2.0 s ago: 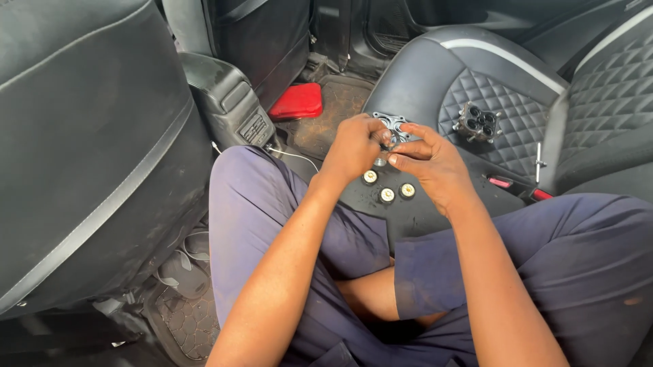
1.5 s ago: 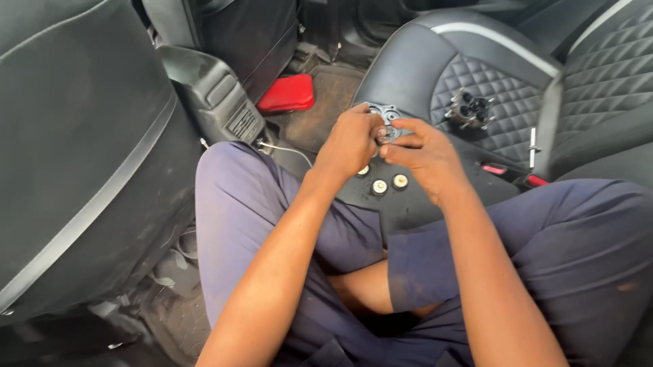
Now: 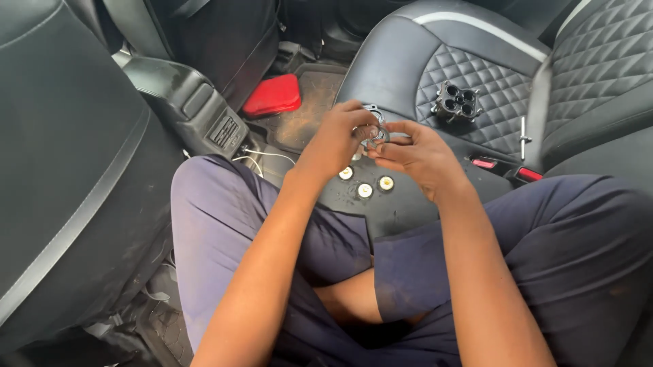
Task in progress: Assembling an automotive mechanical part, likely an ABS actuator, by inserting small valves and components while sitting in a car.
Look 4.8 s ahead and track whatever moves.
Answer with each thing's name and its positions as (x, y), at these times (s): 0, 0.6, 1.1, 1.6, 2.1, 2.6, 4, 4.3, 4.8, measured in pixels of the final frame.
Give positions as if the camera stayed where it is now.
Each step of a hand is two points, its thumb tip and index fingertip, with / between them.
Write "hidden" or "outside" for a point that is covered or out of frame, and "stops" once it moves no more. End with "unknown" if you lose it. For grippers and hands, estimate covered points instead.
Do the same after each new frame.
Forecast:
round brass-topped valve: hidden hidden hidden hidden hidden (349, 135) (370, 136) (363, 141) (333, 191)
small metal ring: (377, 137) (399, 127) (387, 120) (367, 145) (368, 148) (380, 127) hidden hidden hidden
left hand: (377, 132)/(377, 124) (372, 131)/(375, 135) (384, 119)/(386, 119) (355, 137)/(367, 128) (358, 143)/(365, 139) (353, 104)/(371, 119) (372, 123)/(376, 116) (371, 134)/(374, 128) (336, 187)/(341, 180)
right hand: (377, 146)/(379, 127) (395, 126)/(398, 113) (383, 126)/(389, 113) (377, 159)/(383, 130) (376, 151)/(375, 133) (380, 136)/(376, 140) (373, 145)/(364, 146) (372, 147)/(367, 154) (368, 159)/(372, 154)

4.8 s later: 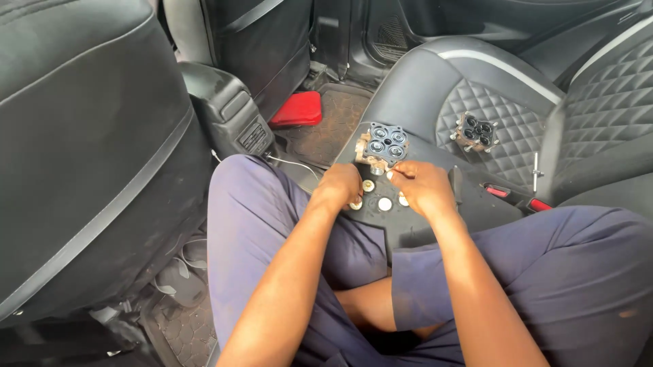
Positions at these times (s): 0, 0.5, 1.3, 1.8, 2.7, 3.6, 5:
round brass-topped valve: (404, 201) (404, 201) (404, 201) (414, 197) (410, 133) (405, 138) (399, 139)
round brass-topped valve: (385, 204) (385, 204) (385, 204) (385, 204) (385, 204) (385, 204) (386, 189)
left hand: (354, 200)/(359, 194) (363, 200)/(354, 184) (376, 189)/(365, 175) (369, 179)/(355, 168) (360, 160)/(351, 155) (366, 170)/(355, 163) (350, 167)/(352, 159)
right hand: (390, 176)/(393, 172) (392, 179)/(398, 172) (414, 190)/(422, 177) (407, 206)/(412, 183) (414, 143)/(414, 126) (411, 144)/(408, 132) (388, 205)/(385, 188)

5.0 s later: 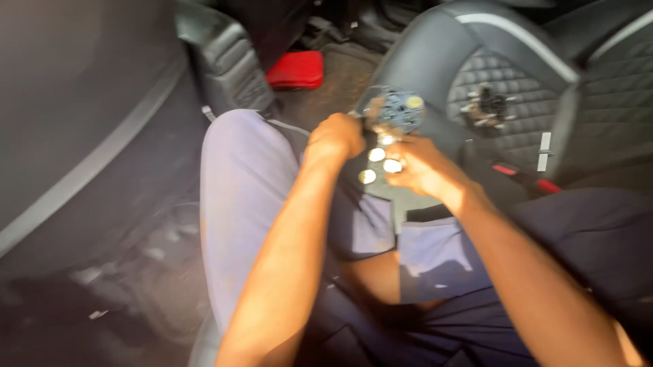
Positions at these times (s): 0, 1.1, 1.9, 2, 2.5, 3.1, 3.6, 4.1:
round brass-topped valve: (392, 166) (406, 126) (406, 131) (404, 130) (400, 128) (405, 129) (399, 140) (403, 134)
metal four-port valve body: (399, 112) (399, 112) (395, 123) (394, 124) (393, 120) (396, 121) (392, 131) (395, 126)
left hand: (352, 142)/(354, 134) (365, 153)/(364, 143) (370, 140)/(367, 132) (374, 137)/(374, 114) (374, 136)/(371, 123) (378, 139)/(373, 129) (377, 149)/(371, 132) (377, 145)/(370, 134)
right hand: (389, 185)/(388, 167) (405, 136)/(407, 120) (403, 135)/(409, 120) (406, 126)/(414, 116) (419, 128)/(414, 129) (409, 123)/(414, 131) (403, 139)/(409, 142) (406, 130)/(411, 136)

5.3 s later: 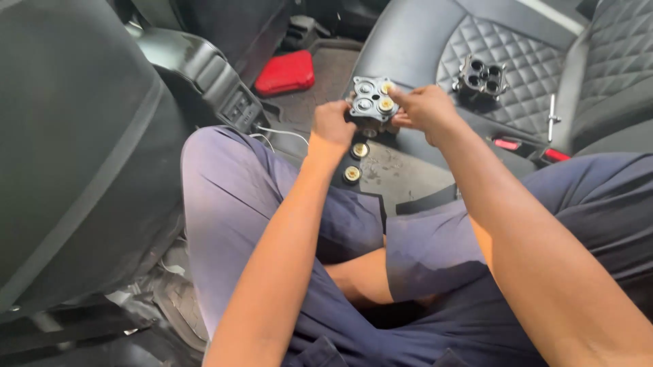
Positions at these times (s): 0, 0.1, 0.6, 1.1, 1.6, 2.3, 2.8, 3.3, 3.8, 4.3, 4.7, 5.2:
round brass-topped valve: (360, 150) (360, 150) (360, 150) (360, 148) (359, 131) (357, 103) (362, 96) (358, 103) (353, 108) (361, 108) stops
left hand: (351, 123)/(351, 108) (353, 123)/(353, 105) (356, 119)/(353, 104) (360, 146)/(342, 139) (361, 153)/(352, 141) (363, 115)/(348, 111) (359, 108)/(356, 96) (352, 111)/(354, 97) (353, 115)/(352, 98) (354, 109)/(350, 95) (358, 93)/(345, 82) (358, 95)/(344, 88)
right hand: (391, 91)/(395, 108) (389, 93)/(395, 107) (390, 103)/(396, 112) (402, 89)/(410, 103) (400, 86)/(418, 90) (398, 94)/(417, 92) (397, 91)/(415, 85) (394, 96)/(411, 88) (391, 102)/(406, 92) (392, 104)/(397, 114) (389, 108)/(393, 116) (389, 109)/(392, 113)

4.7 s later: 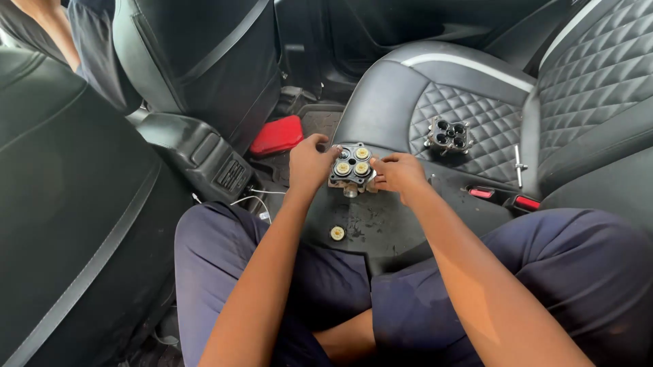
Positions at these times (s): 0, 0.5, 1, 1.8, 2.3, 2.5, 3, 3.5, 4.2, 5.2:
left hand: (340, 150)/(327, 140) (340, 152)/(327, 145) (339, 152)/(326, 147) (338, 158)/(333, 160) (355, 163)/(334, 164) (355, 165)/(336, 167) (357, 162)/(332, 161) (356, 158)/(335, 161) (337, 157)/(334, 166) (352, 221)/(349, 215)
right hand: (371, 159)/(376, 166) (370, 161)/(374, 163) (362, 162)/(375, 165) (364, 158)/(373, 167) (364, 157)/(374, 168) (371, 149)/(377, 166) (371, 157)/(376, 168) (372, 153)/(373, 164) (364, 160)/(374, 166) (408, 137)/(413, 152)

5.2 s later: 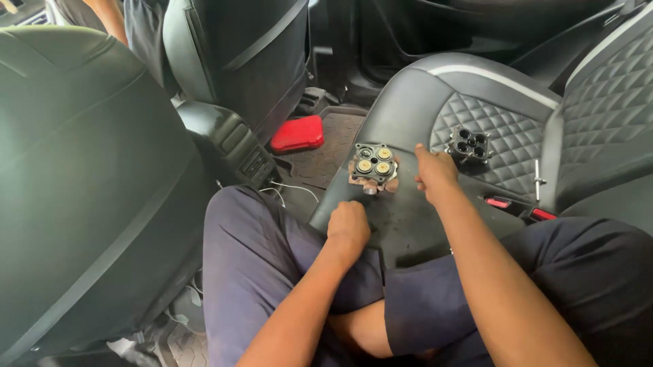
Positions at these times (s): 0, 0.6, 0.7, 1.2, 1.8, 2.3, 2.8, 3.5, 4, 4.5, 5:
left hand: (359, 225)/(356, 219) (357, 205)/(348, 196) (365, 188)/(341, 176) (366, 152)/(353, 146) (367, 157)/(348, 142) (339, 142)/(330, 152) (312, 157)/(302, 170) (302, 151)/(300, 168) (293, 142)/(294, 149) (295, 142)/(298, 150) (302, 140)/(303, 146)
right hand: (418, 146)/(422, 162) (415, 145)/(420, 156) (414, 145)/(420, 154) (413, 148)/(420, 156) (413, 150)/(423, 150) (407, 156)/(418, 155) (439, 152)/(478, 153) (430, 143)/(471, 124) (440, 148)/(463, 131) (435, 145)/(456, 129) (433, 131)/(459, 121)

